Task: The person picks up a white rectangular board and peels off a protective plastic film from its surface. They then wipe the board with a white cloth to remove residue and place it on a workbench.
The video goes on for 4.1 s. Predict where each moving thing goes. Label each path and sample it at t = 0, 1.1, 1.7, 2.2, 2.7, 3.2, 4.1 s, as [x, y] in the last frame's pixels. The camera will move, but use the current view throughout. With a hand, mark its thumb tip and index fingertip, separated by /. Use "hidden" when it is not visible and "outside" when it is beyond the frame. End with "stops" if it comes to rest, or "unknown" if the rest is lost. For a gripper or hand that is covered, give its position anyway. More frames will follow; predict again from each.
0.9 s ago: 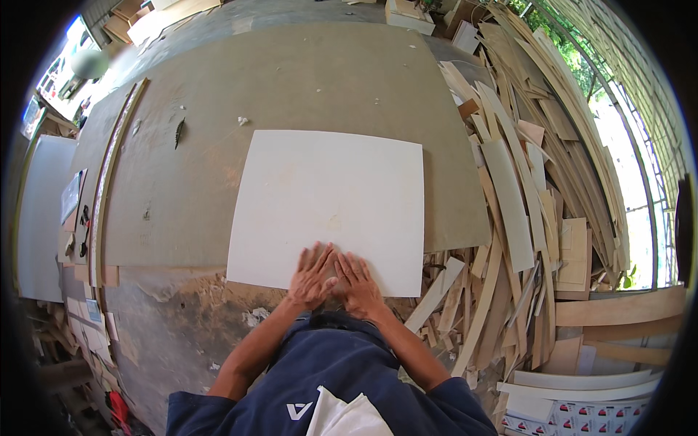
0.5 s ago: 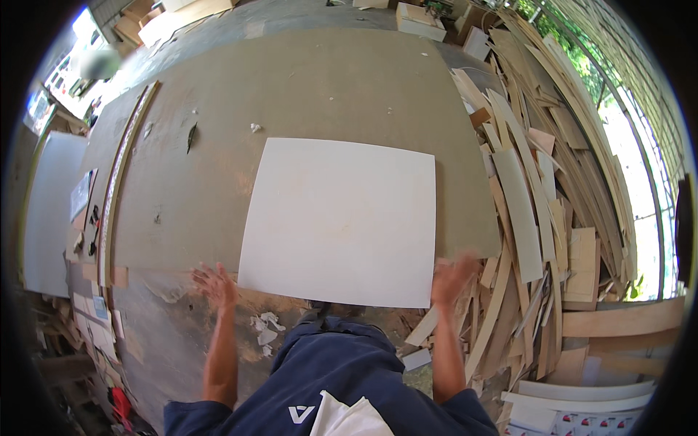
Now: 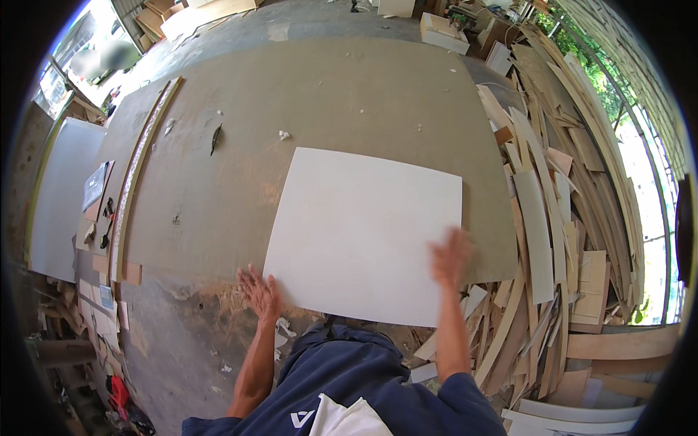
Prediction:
left hand: [270, 277]/[248, 267] [268, 294]/[280, 296] [272, 296]/[282, 297] [265, 297]/[274, 302] [264, 297]/[274, 302] [256, 292]/[267, 302] [254, 291]/[266, 297]
right hand: [433, 245]/[452, 230] [365, 166]/[387, 151] [290, 238]/[280, 212] [294, 215]/[297, 186] [485, 232]/[507, 229] [409, 219]/[428, 200] [500, 334]/[517, 340]

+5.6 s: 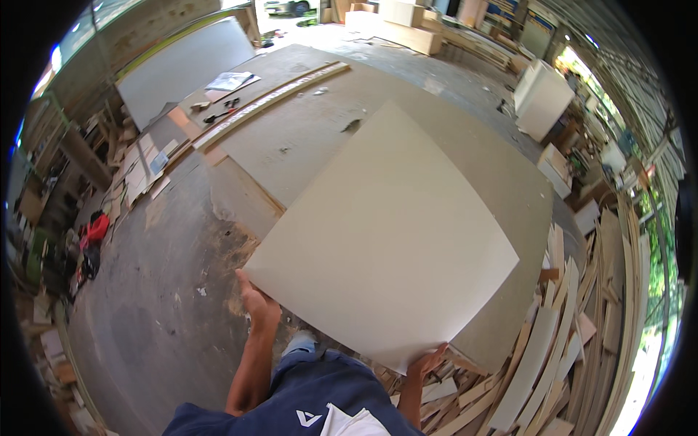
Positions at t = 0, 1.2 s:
white rectangular board: [384, 240] [128, 291]
left hand: [238, 270]/[258, 258] [48, 337]/[57, 328]
right hand: [447, 344]/[437, 339] [213, 240]/[208, 239]

